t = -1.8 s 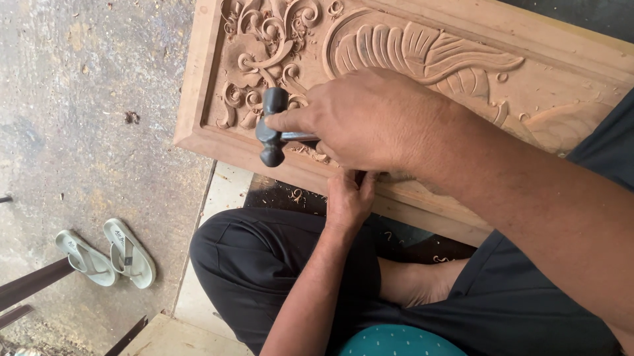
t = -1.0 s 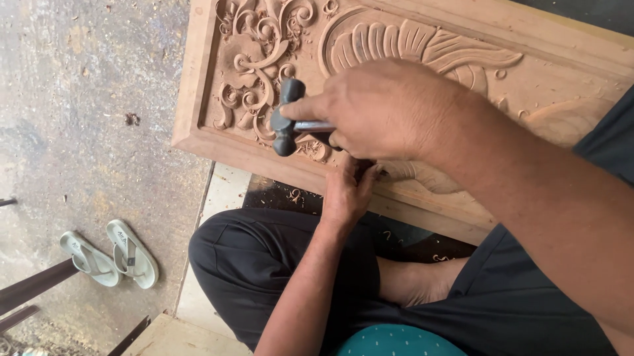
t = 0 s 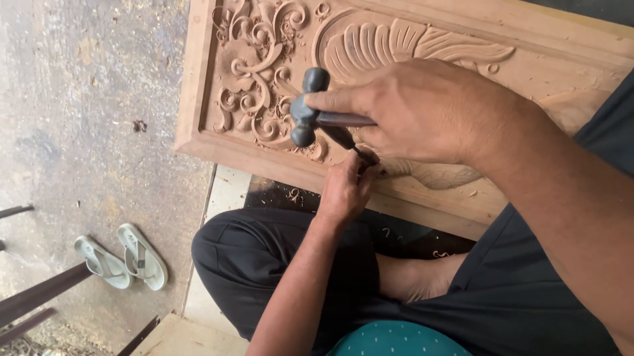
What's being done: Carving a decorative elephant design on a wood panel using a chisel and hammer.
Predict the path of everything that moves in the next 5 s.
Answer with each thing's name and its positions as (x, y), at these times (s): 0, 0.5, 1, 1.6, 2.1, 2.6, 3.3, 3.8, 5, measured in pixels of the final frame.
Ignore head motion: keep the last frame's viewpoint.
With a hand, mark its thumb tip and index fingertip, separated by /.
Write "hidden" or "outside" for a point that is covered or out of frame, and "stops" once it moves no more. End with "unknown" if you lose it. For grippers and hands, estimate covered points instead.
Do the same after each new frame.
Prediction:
ball-peen hammer with brown handle: (329, 117) (351, 122) (374, 126) (408, 160) (442, 185) (477, 215) (530, 157) (522, 190) (522, 190)
dark-handled steel chisel: (352, 147) (360, 148) (367, 147) (381, 163) hidden hidden (284, 195) (292, 161) (282, 155)
left hand: (378, 166)/(372, 159) (380, 168)/(375, 162) (379, 168)/(378, 160) (386, 175)/(390, 162) (377, 174)/(380, 170) (374, 179)/(375, 174) (322, 207)/(320, 204) (329, 181)/(322, 175) (323, 174)/(316, 167)
right hand: (352, 130)/(315, 105) (356, 132)/(317, 92) (385, 149)/(346, 94) (419, 187)/(386, 128) (427, 209)/(418, 140) (442, 221)/(438, 158) (496, 171)/(535, 132) (381, 217)/(387, 189) (439, 210)/(442, 194)

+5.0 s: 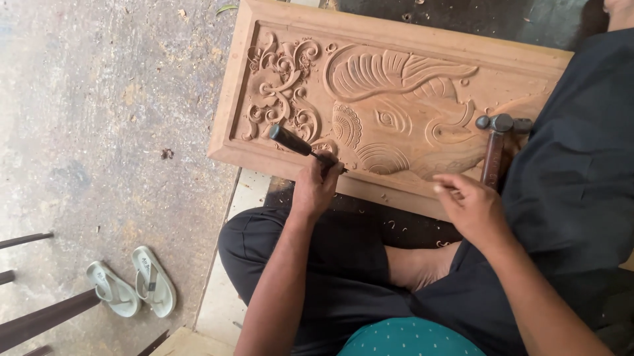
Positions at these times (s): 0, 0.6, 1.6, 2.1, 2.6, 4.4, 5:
ball-peen hammer with brown handle: (496, 148) (496, 148) (490, 155) (565, 190) (617, 226) hidden hidden
dark-handled steel chisel: (306, 149) (277, 155) (281, 154) (290, 153) (294, 153) (444, 229) (431, 214)
left hand: (340, 164)/(334, 160) (318, 154)/(313, 154) (318, 157)/(311, 155) (323, 159)/(320, 155) (322, 159)/(311, 143) (463, 258)/(475, 250) (450, 248)/(454, 240)
right hand: (436, 188)/(436, 177) (347, 200)/(346, 176) (471, 170)/(500, 146) (535, 202)/(539, 191) (582, 226)/(589, 241) outside/(613, 255) (592, 279)/(590, 289)

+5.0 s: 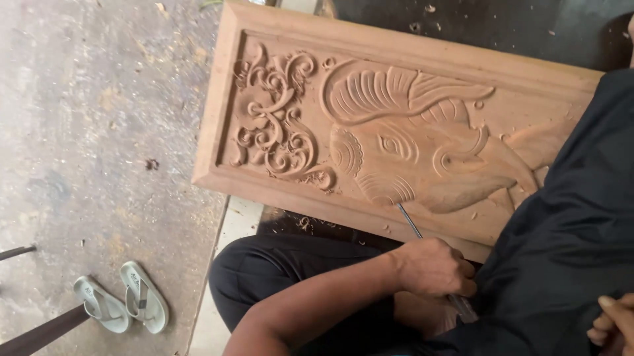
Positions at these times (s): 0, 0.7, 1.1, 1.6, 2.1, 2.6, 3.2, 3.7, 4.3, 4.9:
ball-peen hammer with brown handle: hidden hidden outside (621, 330) (484, 332) (491, 324) (491, 318) (489, 317) (490, 306) (499, 302)
dark-handled steel chisel: (436, 259) (430, 254) (429, 254) (431, 257) (435, 258) (437, 254) (439, 250) (435, 248) (433, 244) (434, 239)
left hand: (456, 301)/(461, 291) (449, 294)/(453, 283) (449, 298)/(444, 280) (444, 303)/(443, 285) (452, 297)/(450, 283) (454, 291)/(457, 279) (459, 285)/(455, 274) (461, 281)/(453, 269) (459, 278)/(454, 263) (464, 271)/(456, 257)
right hand: (607, 309)/(604, 318) (611, 301)/(607, 317) (615, 305)/(610, 315) (574, 318)/(581, 324) (454, 332)/(463, 334) (459, 323)/(467, 324) (462, 315)/(469, 316) (459, 311)/(467, 310) (461, 302)/(472, 302) (467, 296)/(478, 296)

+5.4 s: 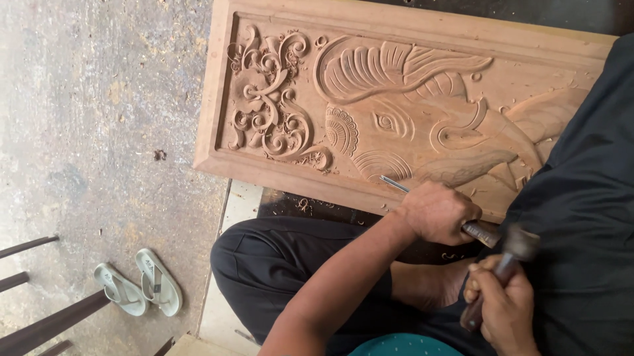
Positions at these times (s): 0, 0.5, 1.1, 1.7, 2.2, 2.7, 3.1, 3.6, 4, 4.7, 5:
ball-peen hammer with brown handle: (503, 270) (503, 261) (511, 259) (520, 250) (515, 242) (524, 233) (524, 232) (526, 222) (531, 211) (531, 202) (535, 199)
dark-handled steel chisel: (441, 211) (439, 208) (441, 207) (443, 201) (443, 196) (442, 192) (443, 191) (442, 187) (444, 181) stops
left hand: (470, 237)/(462, 225) (472, 235)/(463, 222) (474, 227)/(466, 215) (479, 221)/(468, 209) (480, 214)/(470, 202) (483, 208)/(471, 192) (485, 197)/(470, 188) (485, 189)/(468, 181) (486, 185)/(468, 178) (485, 178)/(465, 173) (484, 177)/(466, 172)
right hand: (476, 269)/(484, 268) (476, 263)/(485, 261) (478, 258)/(487, 258) (487, 249)/(498, 249) (484, 244)/(493, 245) (490, 235)/(501, 234) (491, 235)/(500, 236) (494, 229)/(503, 229) (500, 220)/(511, 220) (496, 216)/(508, 215) (499, 212)/(510, 212)

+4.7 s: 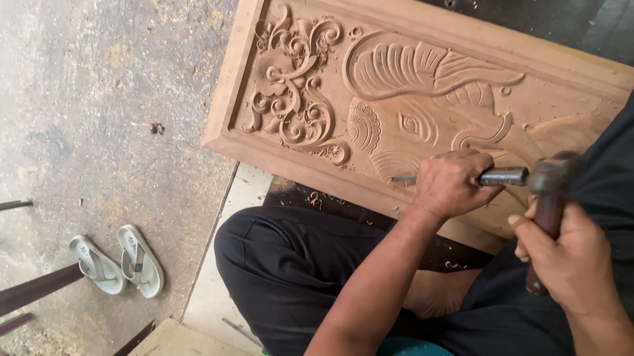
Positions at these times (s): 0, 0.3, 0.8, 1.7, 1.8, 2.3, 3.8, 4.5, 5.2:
ball-peen hammer with brown handle: (549, 208) (553, 205) (548, 203) (515, 191) (516, 194) (486, 186) (441, 150) (331, 132) (345, 121)
dark-handled steel chisel: (459, 178) (459, 178) (460, 178) (445, 177) (443, 179) (440, 173) (341, 146) (353, 153) (360, 148)
left hand: (504, 180)/(484, 174) (503, 180)/(485, 173) (505, 178)/(484, 173) (486, 177)/(471, 166) (483, 175)/(470, 165) (465, 163)/(451, 164) (379, 169)/(370, 160) (382, 168)/(373, 159) (382, 170)/(377, 162)
right hand: (512, 219)/(523, 218) (516, 214)/(527, 215) (513, 221)/(529, 218) (507, 211)/(523, 195) (501, 215)/(520, 195) (482, 210)/(508, 199) (439, 177)/(461, 161) (367, 136)/(311, 121) (362, 137)/(323, 108)

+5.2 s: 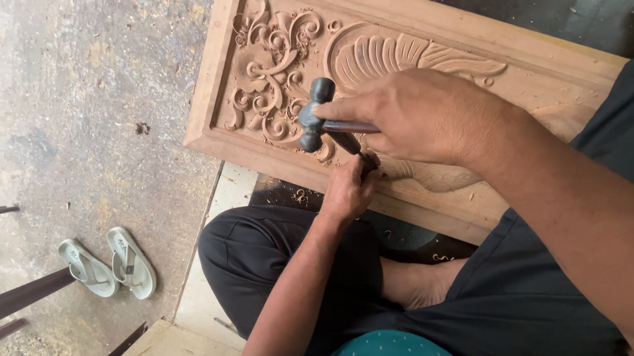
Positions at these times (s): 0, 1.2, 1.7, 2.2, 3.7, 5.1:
ball-peen hammer with brown handle: (337, 124) (369, 119) (383, 131) (398, 154) (550, 129) (560, 154)
dark-handled steel chisel: (355, 149) (367, 145) (373, 150) (379, 164) (326, 175) (621, 288)
left hand: (378, 171)/(372, 163) (381, 173)/(378, 162) (381, 175)/(380, 165) (383, 179)/(388, 168) (352, 188)/(353, 178) (188, 213)/(183, 206)
right hand: (355, 140)/(315, 112) (384, 143)/(349, 108) (409, 158)/(371, 116) (411, 185)/(377, 141) (526, 154)/(557, 120) (609, 289)/(584, 275)

